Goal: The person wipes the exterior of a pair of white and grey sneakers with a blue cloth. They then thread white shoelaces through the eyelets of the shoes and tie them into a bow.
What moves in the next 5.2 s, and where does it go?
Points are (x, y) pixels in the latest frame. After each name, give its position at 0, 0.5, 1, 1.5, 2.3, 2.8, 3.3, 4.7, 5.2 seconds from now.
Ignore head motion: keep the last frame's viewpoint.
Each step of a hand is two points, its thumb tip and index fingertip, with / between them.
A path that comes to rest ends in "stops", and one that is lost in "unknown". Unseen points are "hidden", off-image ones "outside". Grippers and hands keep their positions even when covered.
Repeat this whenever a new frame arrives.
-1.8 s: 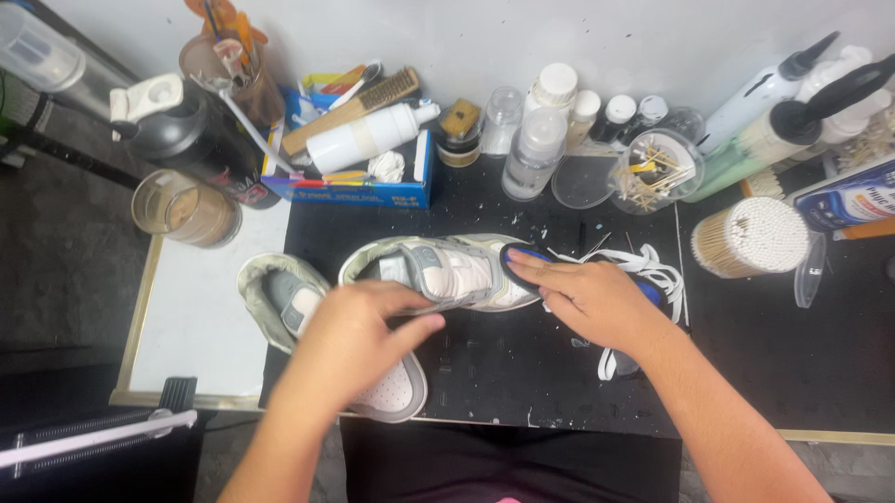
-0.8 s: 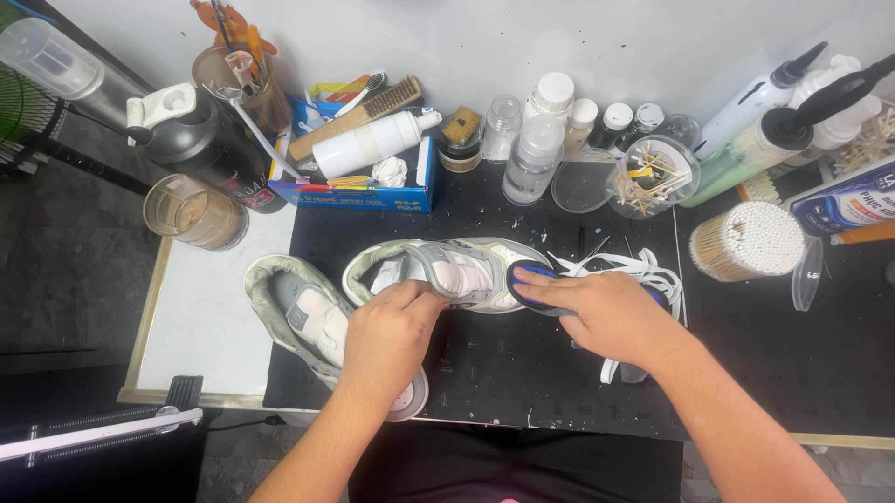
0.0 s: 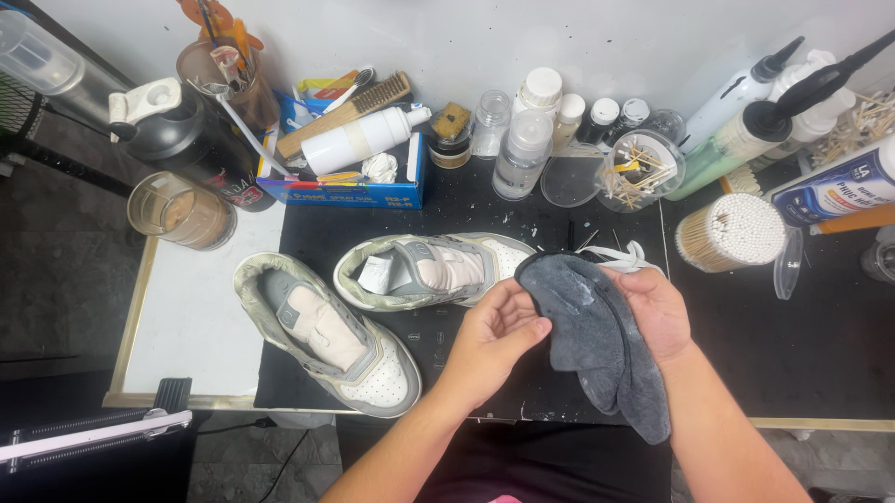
white and grey sneaker: (436, 271) (436, 271) (436, 271) (435, 273) (434, 269) (434, 271) (435, 274) (437, 276) (440, 244)
blue and grey cloth: (594, 335) (575, 349) (586, 322) (579, 331) (554, 320) (549, 322) (546, 300) (569, 315) (525, 296)
left hand: (547, 322)/(547, 288) (542, 337)/(533, 322) (501, 350)/(507, 334) (419, 308)/(400, 296) (418, 305)/(397, 297) (418, 303)/(399, 295) (420, 304)/(400, 295) (413, 307)/(403, 291) (406, 256)/(401, 228)
right hand: (627, 283)/(574, 275) (592, 310)/(579, 291) (592, 281)/(593, 257) (539, 300)/(526, 266) (550, 285)/(547, 265) (529, 293)/(523, 268) (521, 257)/(495, 235) (517, 324)/(503, 301) (533, 268)/(519, 243)

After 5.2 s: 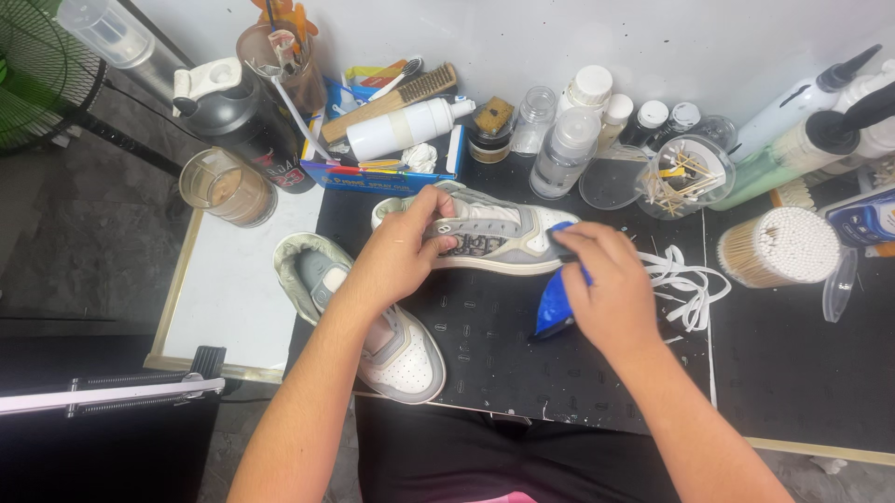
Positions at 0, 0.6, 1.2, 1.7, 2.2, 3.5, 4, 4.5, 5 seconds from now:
white and grey sneaker: (364, 324) (364, 324) (364, 324) (343, 318) (383, 324) (525, 334) (524, 334) (530, 328) (531, 328)
blue and grey cloth: (562, 291) (581, 309) (577, 285) (584, 328) (609, 344) (651, 366) (657, 366) (667, 364) (673, 357)
left hand: (446, 240)/(444, 212) (446, 259)/(445, 235) (438, 262)/(441, 248) (343, 302)/(314, 282) (404, 311)/(380, 290) (529, 370)/(511, 302) (531, 371)/(514, 304) (545, 359)/(522, 296) (546, 359)/(521, 297)
right hand: (572, 263)/(561, 237) (534, 322)/(520, 301) (584, 241)/(558, 221) (602, 305)/(592, 281) (618, 321)/(616, 286) (630, 338)/(596, 318) (637, 354)/(603, 333) (647, 361)/(621, 333) (639, 379)/(614, 345)

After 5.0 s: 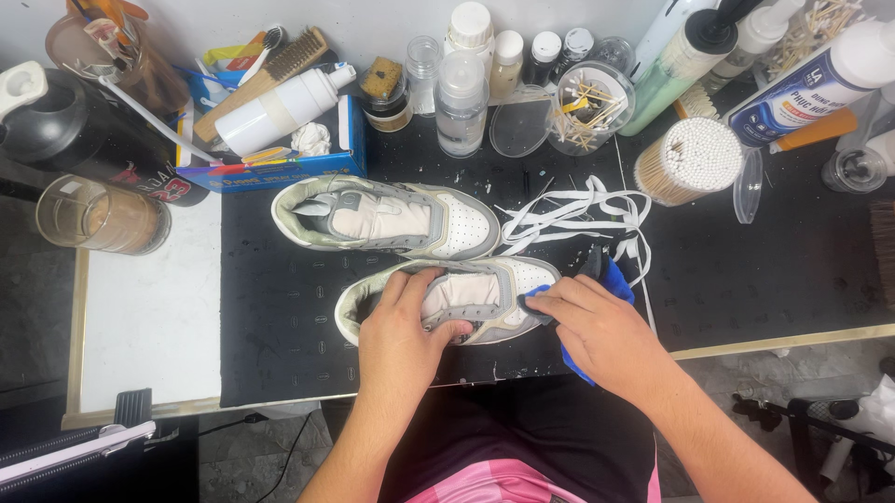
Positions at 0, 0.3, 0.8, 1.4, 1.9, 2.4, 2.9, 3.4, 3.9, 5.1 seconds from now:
white and grey sneaker: (447, 302) (447, 303) (447, 303) (448, 304) (453, 300) (453, 300) (453, 300) (453, 300) (450, 302) (428, 298)
blue and grey cloth: (590, 300) (588, 295) (591, 292) (589, 278) (612, 347) (616, 363) (620, 364) (586, 324) (524, 379) (532, 298)
left hand: (471, 329)/(436, 271) (470, 330)/(435, 271) (470, 331)/(437, 273) (471, 332)/(438, 274) (455, 328)/(443, 286) (589, 392)/(599, 378) (598, 381)/(618, 370) (500, 340)/(489, 308) (469, 330)/(452, 312) (455, 323)/(439, 285)
right hand: (563, 328)/(534, 301) (558, 332)/(528, 311) (545, 338)/(518, 320) (532, 338)/(515, 328) (620, 301)/(586, 276) (644, 316)/(655, 279) (635, 375)/(641, 354) (576, 325)/(588, 292) (518, 381)/(521, 345) (537, 330)/(534, 323)

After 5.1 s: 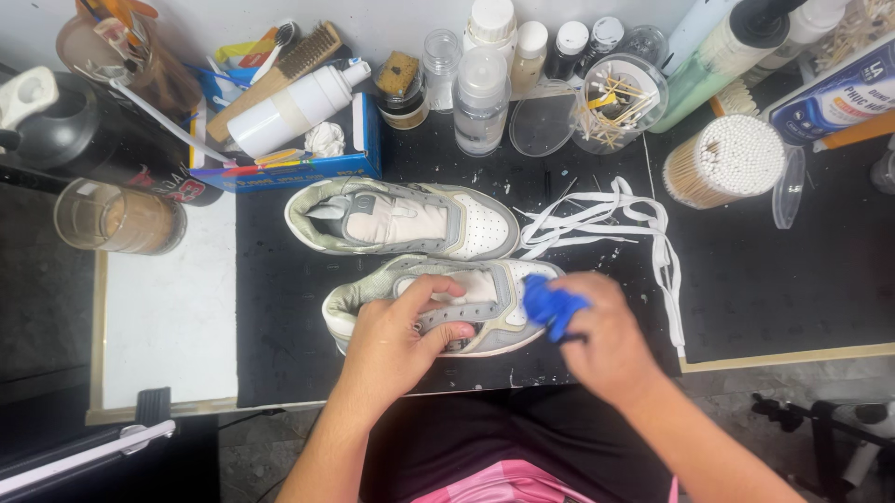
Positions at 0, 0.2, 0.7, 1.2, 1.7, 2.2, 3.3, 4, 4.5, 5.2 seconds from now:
white and grey sneaker: (445, 306) (439, 310) (440, 307) (443, 307) (441, 306) (441, 306) (448, 304) (447, 319) (455, 355) (395, 354)
blue and grey cloth: (554, 305) (512, 349) (632, 285) (511, 344) (638, 269) (633, 259) (635, 254) (584, 281) (550, 270) (553, 239)
left hand: (473, 332)/(457, 292) (467, 338)/(457, 294) (461, 340)/(454, 318) (466, 332)/(455, 316) (551, 359)/(545, 290) (586, 379)/(565, 301) (450, 321)/(422, 310) (476, 354)/(449, 357) (474, 402)/(445, 429) (326, 390)/(317, 392)
right hand: (557, 337)/(556, 332) (537, 362)/(536, 361) (613, 303)/(659, 298) (516, 364)/(544, 375) (643, 271)/(678, 271) (633, 265)/(670, 257) (633, 266)/(674, 255) (570, 301)/(597, 285) (553, 277)/(545, 251) (571, 228)/(564, 194)

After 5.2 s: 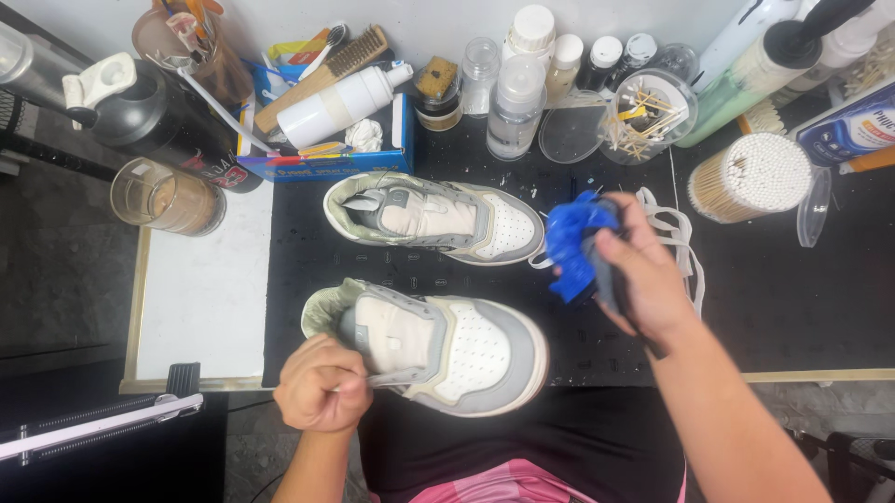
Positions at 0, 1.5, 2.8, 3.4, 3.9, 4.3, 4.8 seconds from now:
white and grey sneaker: (434, 218) (434, 218) (435, 234) (443, 252) stops
white and grey sneaker: (427, 347) (432, 339) (373, 325) stops
blue and grey cloth: (583, 246) (578, 320) (618, 226) (522, 214) (543, 253) (586, 243) (550, 255)
left hand: (364, 374)/(352, 378) (366, 320)/(353, 354) (433, 278)/(475, 193) (439, 257)/(468, 216) (447, 260)/(471, 221) (445, 264)/(468, 226) (436, 276)/(469, 221)
right hand: (602, 235)/(595, 204) (583, 351)/(606, 300) (624, 230)/(647, 197) (520, 238)/(512, 201) (551, 278)/(542, 258) (602, 249)/(591, 227) (561, 277)/(554, 253)

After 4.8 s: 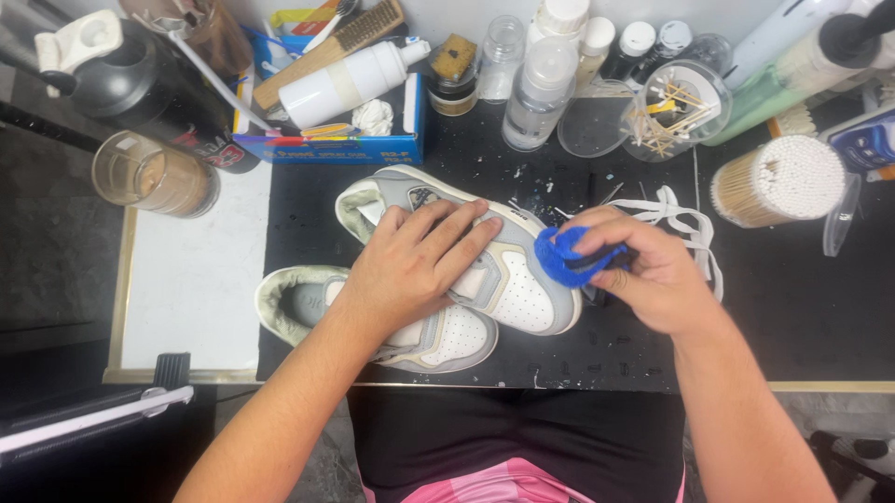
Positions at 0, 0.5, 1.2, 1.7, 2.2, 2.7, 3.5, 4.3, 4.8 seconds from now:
white and grey sneaker: (460, 249) (467, 238) (453, 224) (447, 227) (447, 227) (447, 227) (447, 227) (447, 227) (442, 238)
white and grey sneaker: (383, 323) (383, 323) (383, 323) (383, 323) (383, 323) (383, 323) (383, 323) (367, 346) (372, 323)
blue and grey cloth: (576, 257) (598, 267) (547, 279) (648, 278) (606, 267) (681, 260) outside hidden hidden
left hand: (451, 273)/(494, 218) (476, 283)/(484, 205) (473, 263)/(470, 198) (591, 330)/(570, 254) (608, 317)/(604, 288) (656, 295)/(679, 260) (649, 304)/(671, 268) (337, 320)/(334, 319) (365, 339)/(253, 322)
right hand: (587, 280)/(581, 255) (582, 279)/(619, 265) (544, 272)/(573, 256) (696, 259)/(672, 238) (625, 287)/(649, 270) (643, 306)/(701, 260) outside (774, 233)/(830, 227) (485, 296)/(481, 194)

